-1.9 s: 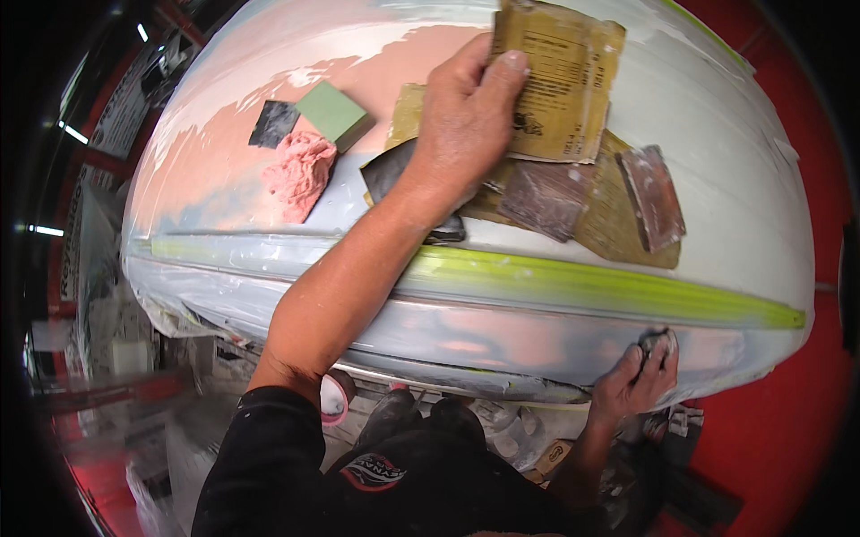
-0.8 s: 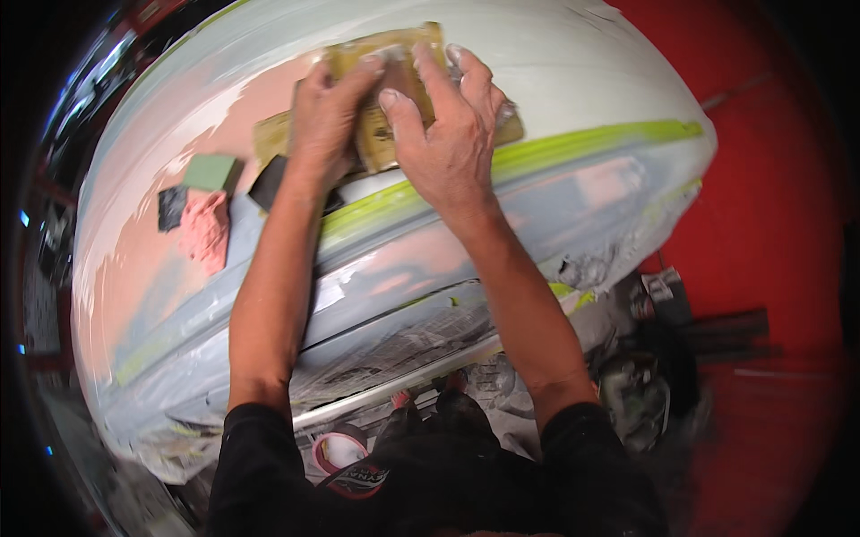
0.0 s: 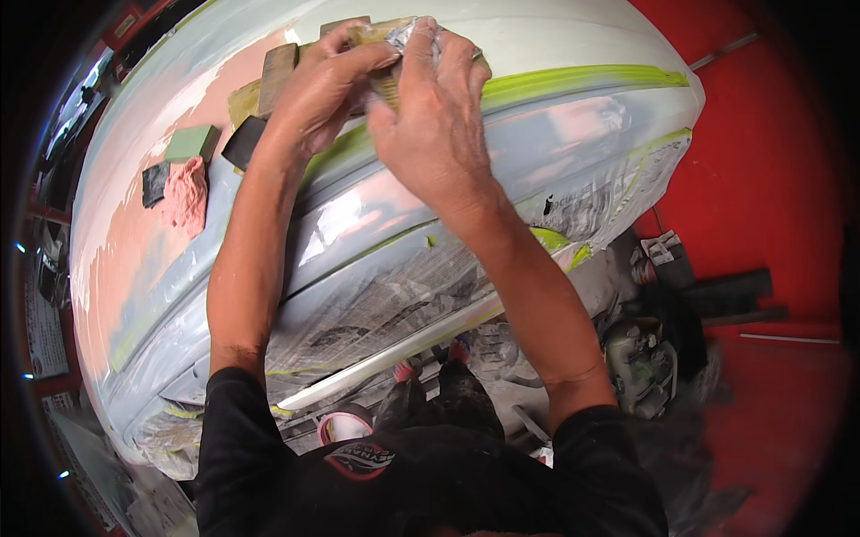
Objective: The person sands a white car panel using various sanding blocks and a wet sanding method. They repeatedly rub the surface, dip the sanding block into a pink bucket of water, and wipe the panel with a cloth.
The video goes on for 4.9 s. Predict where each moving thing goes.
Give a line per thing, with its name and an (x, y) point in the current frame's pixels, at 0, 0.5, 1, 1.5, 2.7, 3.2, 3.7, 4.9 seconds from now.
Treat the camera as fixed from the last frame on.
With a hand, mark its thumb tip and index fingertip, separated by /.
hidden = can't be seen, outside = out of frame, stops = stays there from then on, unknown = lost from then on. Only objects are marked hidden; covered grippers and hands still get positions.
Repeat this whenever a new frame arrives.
small sanding block: (402, 43) (497, 137) (551, 133) (589, 120) (550, 166) (559, 168) (584, 177) (604, 116)
yellow printed sandpaper sheet: (390, 56) (491, 123) (549, 126) (587, 115) (550, 160) (559, 162) (584, 171) (601, 110)
left hand: (394, 49)/(392, 38) (490, 140)/(492, 113) (519, 118)/(519, 91) (506, 134)/(509, 119) (503, 130)/(502, 116) (507, 131)/(504, 119) stops
right hand: (372, 104)/(428, 29) (491, 169)/(509, 119) (547, 151)/(562, 122) (581, 137)/(595, 121) (534, 175)/(553, 177) (529, 178)/(553, 178) (566, 184)/(580, 181) (602, 127)/(611, 118)

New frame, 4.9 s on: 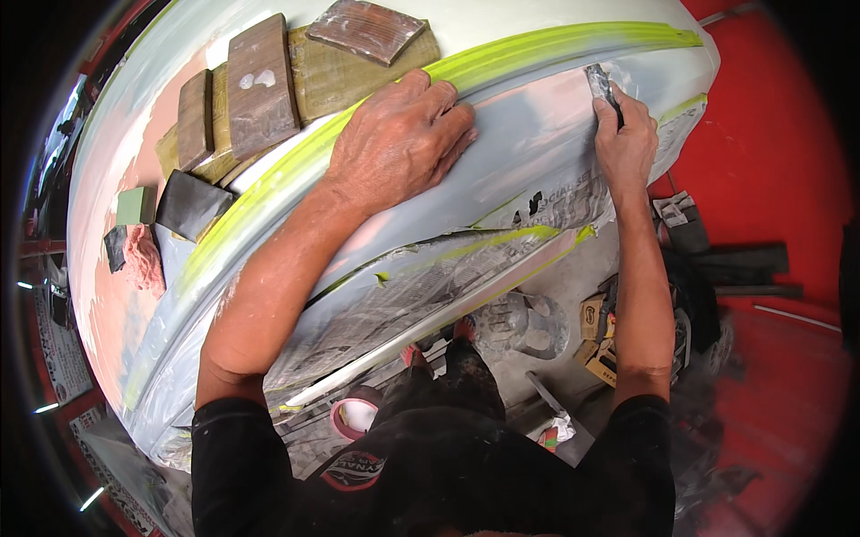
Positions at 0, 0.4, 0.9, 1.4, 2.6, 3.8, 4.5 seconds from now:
small sanding block: (602, 89) (545, 100) (618, 83) (594, 69) (571, 84) (510, 110) (521, 103)
yellow printed sandpaper sheet: (598, 81) (539, 93) (610, 78) (585, 68) (564, 85) (501, 113) (511, 106)
left hand: (466, 132)/(463, 119) (468, 135)/(464, 115) (440, 107)/(424, 66) (440, 111)/(410, 67) stops
right hand: (601, 104)/(612, 90) (560, 115)/(561, 89) (627, 94)/(617, 72) (614, 86)/(595, 66) (589, 92)/(563, 79) (565, 114)/(533, 98) (565, 104)/(536, 92)

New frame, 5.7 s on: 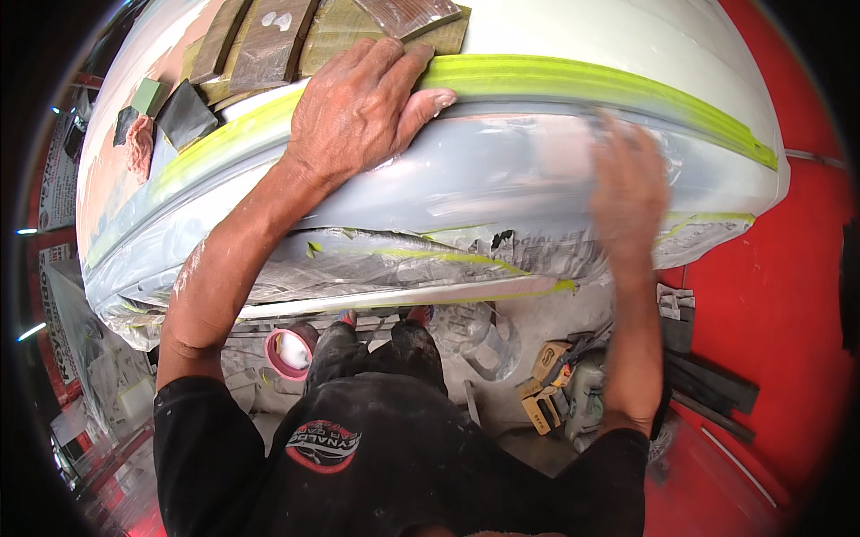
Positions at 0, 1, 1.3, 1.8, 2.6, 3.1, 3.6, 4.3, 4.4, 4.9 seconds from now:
small sanding block: (601, 125) (614, 121) (541, 115) (612, 119) (649, 124) (545, 135) (622, 148) (563, 137) (637, 138) (644, 145)
yellow printed sandpaper sheet: (597, 121) (611, 116) (537, 110) (611, 113) (649, 118) (541, 128) (620, 142) (559, 130) (636, 131) (642, 139)
left hand: (438, 98)/(427, 48) (437, 95)/(416, 55) (436, 95)/(411, 60) (437, 90)/(422, 51) stops
right hand: (588, 151)/(591, 119) (614, 146)/(619, 121) (557, 140)/(559, 111) (603, 140)/(611, 113) (636, 141)/(648, 123) (562, 160)/(579, 137) (605, 169)/(627, 152) (571, 162)/(592, 137) (609, 157)/(629, 136) (615, 164)/(636, 148)

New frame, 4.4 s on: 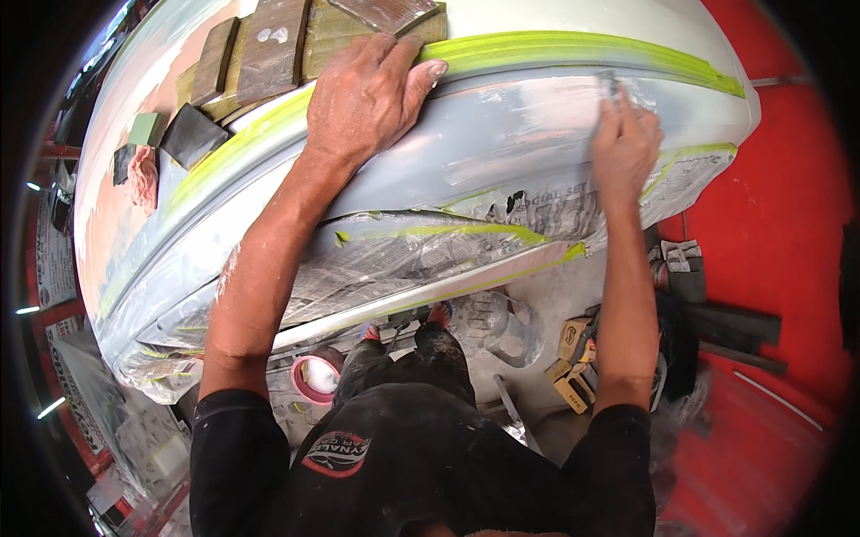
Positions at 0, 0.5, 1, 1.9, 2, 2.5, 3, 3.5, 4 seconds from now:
small sanding block: (611, 89) (618, 95) (500, 121) (639, 138) (635, 135) (543, 138) (398, 169) (366, 166) (284, 186)
yellow printed sandpaper sheet: (609, 83) (616, 89) (494, 113) (639, 128) (635, 125) (535, 128) (388, 170) (358, 169) (278, 188)
left hand: (434, 66)/(415, 39) (434, 66)/(414, 41) (430, 69)/(409, 41) (545, 179)/(538, 99) (534, 183)/(525, 102) (385, 248)/(344, 161) (227, 276)/(180, 244) unknown
right hand: (591, 111)/(604, 89) (598, 116)/(612, 99) (529, 134)/(539, 110) (633, 148)/(642, 137) (629, 150)/(639, 137) (547, 158)/(547, 127) (421, 186)/(385, 169) (392, 184)/(350, 170) (313, 195)/(274, 182)

